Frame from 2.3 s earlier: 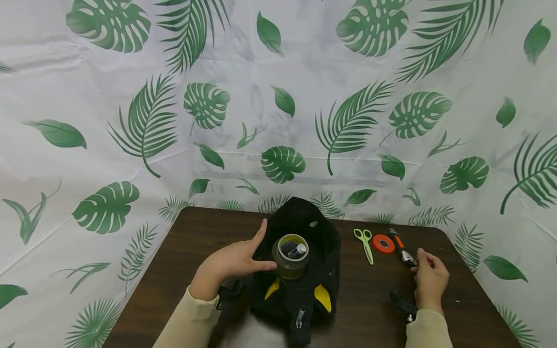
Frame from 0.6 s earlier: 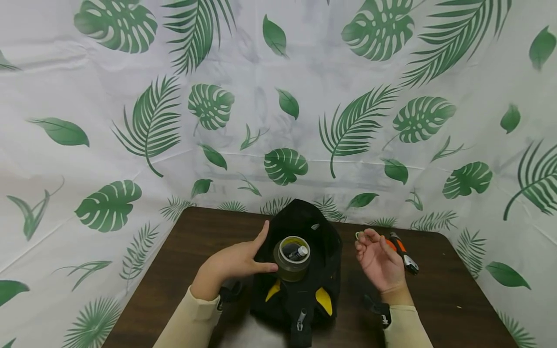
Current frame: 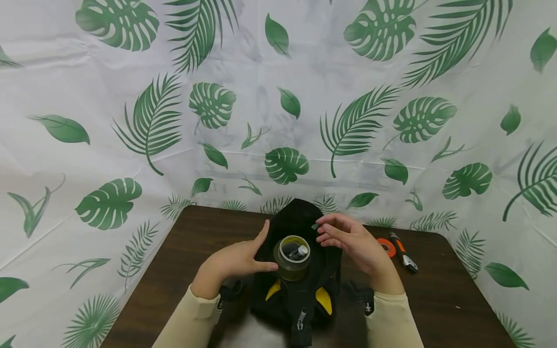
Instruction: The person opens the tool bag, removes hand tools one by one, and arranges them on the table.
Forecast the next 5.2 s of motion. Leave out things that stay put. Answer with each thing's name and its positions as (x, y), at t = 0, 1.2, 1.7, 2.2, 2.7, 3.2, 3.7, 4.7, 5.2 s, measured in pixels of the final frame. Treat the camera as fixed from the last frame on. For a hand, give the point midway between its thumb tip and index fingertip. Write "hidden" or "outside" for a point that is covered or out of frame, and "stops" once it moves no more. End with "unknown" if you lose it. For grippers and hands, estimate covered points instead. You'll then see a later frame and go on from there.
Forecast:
blue and white marker: (298, 252) (296, 254) (298, 245) (309, 235) (354, 225) (410, 234) (420, 262) (420, 256) (417, 255)
right hand: (325, 223) (304, 251) (301, 241) (315, 225) (366, 216) (429, 226) (442, 252) (427, 259) (427, 259)

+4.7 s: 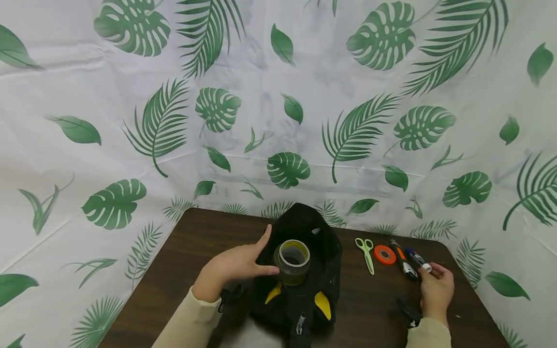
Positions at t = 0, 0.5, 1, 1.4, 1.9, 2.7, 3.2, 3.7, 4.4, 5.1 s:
right hand: (427, 265) (426, 264) (423, 262) (436, 260) (453, 263) (415, 233) (349, 229) (293, 242) (283, 247) (295, 250)

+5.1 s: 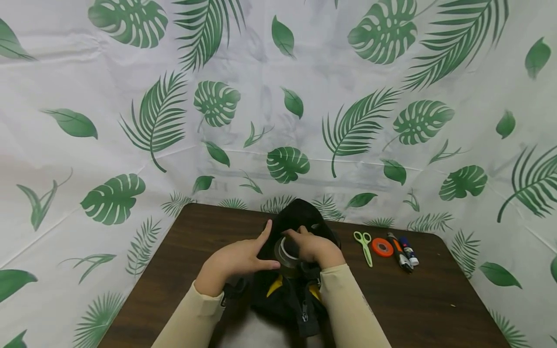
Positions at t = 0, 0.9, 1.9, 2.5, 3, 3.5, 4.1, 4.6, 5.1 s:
white tape roll with yellow core: (292, 247) (295, 230) (343, 235) (372, 272) (374, 283) stops
right hand: (295, 244) (296, 228) (347, 235) (376, 270) (376, 280) (379, 281) (395, 270) (392, 266) (355, 242)

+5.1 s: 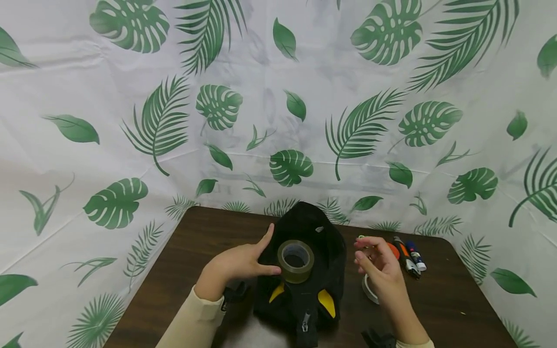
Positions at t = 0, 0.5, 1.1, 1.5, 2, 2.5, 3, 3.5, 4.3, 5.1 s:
clear packing tape roll: (296, 261) (296, 261) (295, 260) (293, 258) (294, 260) (292, 253) (293, 248) (311, 237) (374, 245) (424, 287)
right hand: (359, 247) (307, 231) (287, 240) (290, 251) (297, 256) (295, 247) (295, 239) (316, 229) (381, 239) (434, 280)

